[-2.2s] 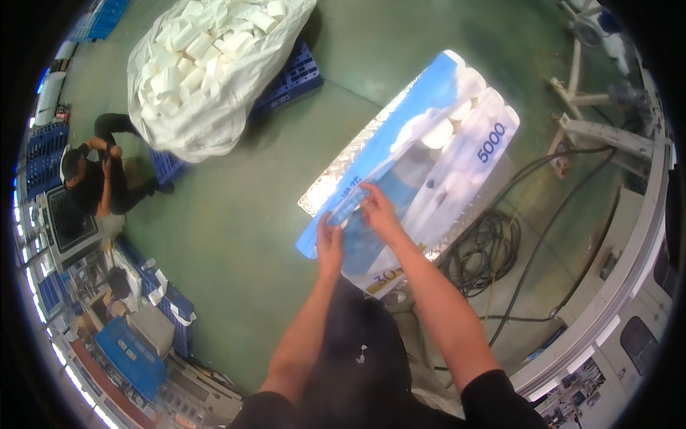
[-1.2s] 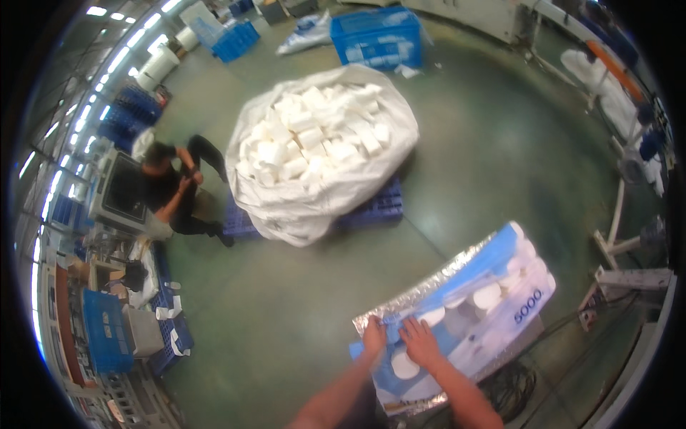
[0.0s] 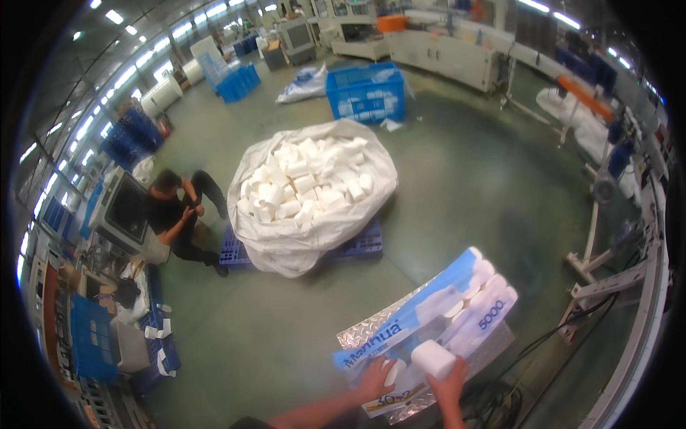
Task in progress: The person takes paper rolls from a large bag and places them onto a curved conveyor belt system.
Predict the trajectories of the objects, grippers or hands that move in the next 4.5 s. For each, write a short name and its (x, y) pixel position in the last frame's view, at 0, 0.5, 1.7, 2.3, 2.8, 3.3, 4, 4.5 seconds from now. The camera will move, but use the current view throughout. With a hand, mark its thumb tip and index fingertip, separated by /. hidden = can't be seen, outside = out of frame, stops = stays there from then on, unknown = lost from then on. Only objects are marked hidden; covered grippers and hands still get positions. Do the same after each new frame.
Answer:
white paper roll: (433, 359) outside hidden hidden hidden hidden hidden hidden
white paper roll: (393, 372) (425, 418) outside outside outside outside outside outside
left hand: (394, 385)/(394, 360) outside/(428, 407) outside unknown
right hand: (432, 380)/(458, 359) outside unknown

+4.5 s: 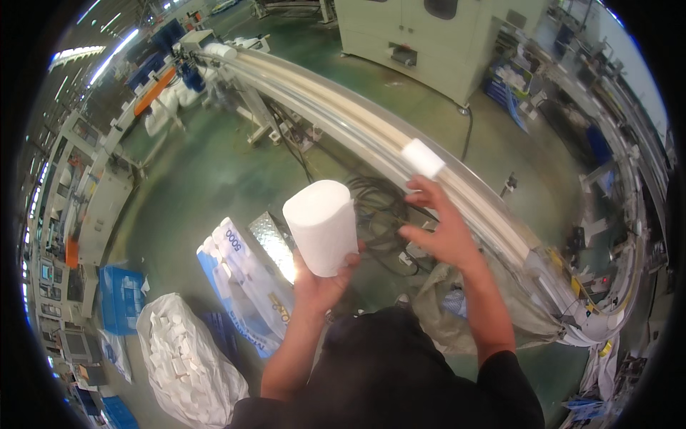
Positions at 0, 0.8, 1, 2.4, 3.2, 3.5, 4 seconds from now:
white paper roll: (323, 227) (378, 264) (390, 265) (410, 153) hidden hidden hidden
white paper roll: hidden hidden hidden hidden hidden (270, 338) (262, 309)
left hand: (308, 238)/(341, 224) (349, 272)/(337, 226) (383, 290)/(384, 236) (310, 333)/(308, 335) (273, 348)/(266, 353) (273, 355)/(275, 355) (276, 325)/(269, 328)
right hand: (405, 231)/(414, 179) (420, 268)/(404, 251) (415, 275)/(400, 249) (397, 255)/(403, 244) (273, 332)/(270, 329) (275, 337)/(262, 340) (268, 313)/(263, 293)

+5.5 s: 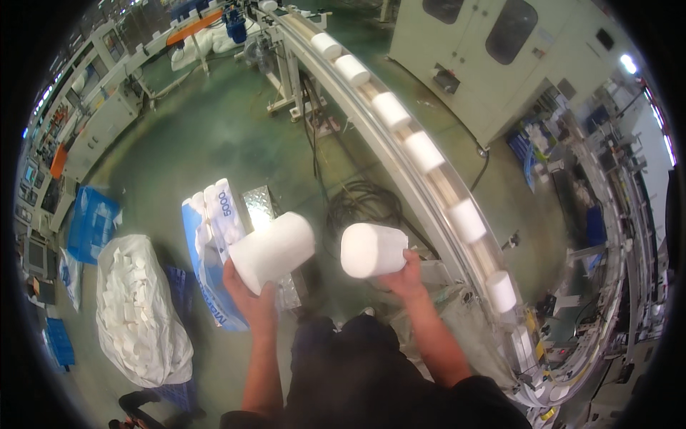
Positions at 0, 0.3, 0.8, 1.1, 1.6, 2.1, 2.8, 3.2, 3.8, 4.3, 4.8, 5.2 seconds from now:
white paper roll: (374, 250) (393, 253) (416, 245) (412, 257) (409, 224) (210, 293) (204, 306) (238, 294) (285, 266) (246, 309) hidden hidden
white paper roll: (272, 251) (317, 255) (254, 221) (245, 236) (257, 265) (239, 356) hidden hidden hidden hidden hidden hidden
left hand: (269, 280)/(229, 257) (298, 264)/(282, 234) (243, 249)/(213, 214) (231, 266)/(203, 229) (250, 281)/(224, 260) (237, 364)/(226, 362) (192, 333)/(177, 303) (208, 316)/(221, 274) (260, 289)/(261, 239) (231, 315)/(238, 307) (182, 321)/(188, 318) (228, 270)/(229, 271)
right hand: (404, 247)/(381, 234) (420, 252)/(401, 240) (448, 249)/(425, 229) (444, 287)/(453, 218) (435, 242)/(437, 220) (218, 286)/(220, 277) (228, 320)/(216, 273) (278, 301)/(257, 307) (326, 280)/(319, 273) (302, 308)/(291, 270) (246, 279)/(244, 267) (240, 264)/(243, 255)

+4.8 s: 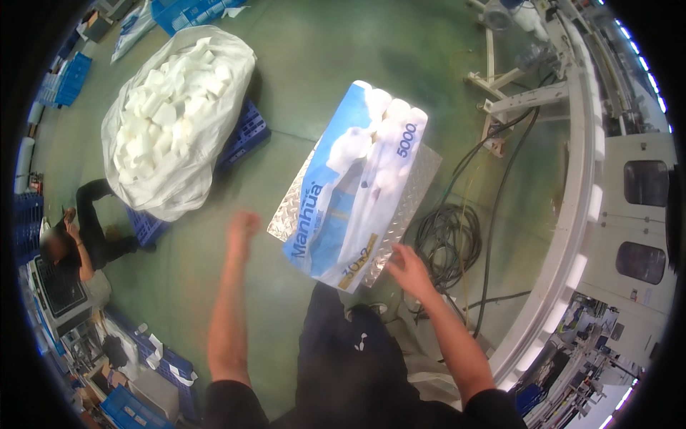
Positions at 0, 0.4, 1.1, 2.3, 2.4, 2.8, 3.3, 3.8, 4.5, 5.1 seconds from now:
white paper roll: hidden (380, 186) (380, 193) (526, 365) (525, 373) (535, 399) (550, 421) (551, 405) (503, 376) (583, 421)
white paper roll: hidden hidden (329, 155) (509, 344) (510, 346) (526, 344) (519, 367) (521, 387) (543, 366) (543, 390)
left hand: (246, 219)/(253, 216) (337, 195)/(334, 192) (340, 164)/(317, 149) (497, 363)/(497, 326) (500, 359)/(504, 330) (517, 346)/(526, 337) (523, 357)/(534, 363) (532, 372)/(541, 382) (533, 370)/(542, 374) (537, 392)/(550, 384)
right hand: (387, 266)/(392, 247) (357, 204)/(365, 196) (370, 200)/(395, 184) (521, 388)/(524, 368) (520, 395)/(525, 375) (524, 418)/(541, 400) (523, 426)/outside (530, 415)/(544, 425) (505, 384)/(502, 380) outside

